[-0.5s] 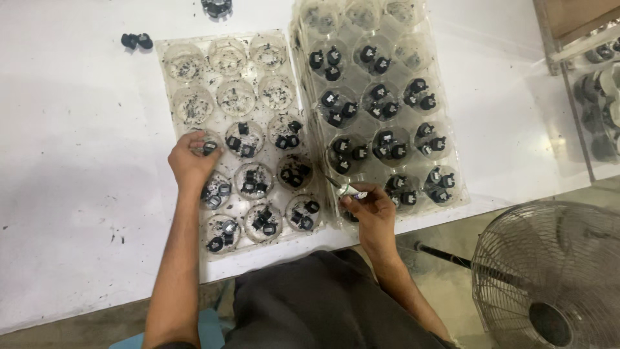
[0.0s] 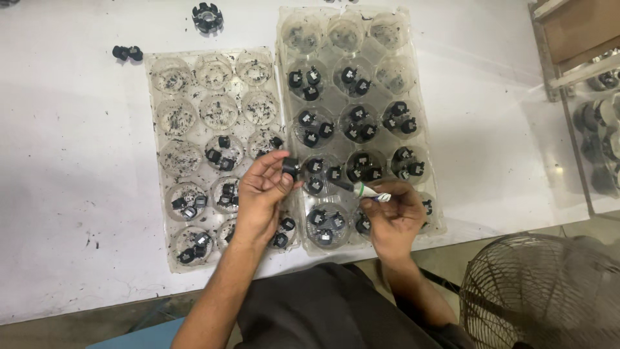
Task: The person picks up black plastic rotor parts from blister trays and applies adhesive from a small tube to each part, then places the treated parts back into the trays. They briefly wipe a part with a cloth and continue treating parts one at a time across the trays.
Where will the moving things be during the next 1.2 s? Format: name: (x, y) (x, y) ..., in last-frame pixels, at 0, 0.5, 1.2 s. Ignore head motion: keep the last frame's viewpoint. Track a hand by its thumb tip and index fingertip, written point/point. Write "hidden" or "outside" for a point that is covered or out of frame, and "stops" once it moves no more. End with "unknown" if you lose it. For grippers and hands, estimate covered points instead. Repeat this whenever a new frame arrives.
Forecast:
small adhesive tube with black nozzle: (365, 192) (377, 182) (366, 183)
black plastic rotor part: (291, 167) (309, 161) (315, 165)
left hand: (291, 176)/(285, 153) (327, 165)/(311, 150) (318, 177)/(311, 142)
right hand: (366, 199)/(379, 191) (374, 189)/(391, 184) (367, 183)/(382, 186)

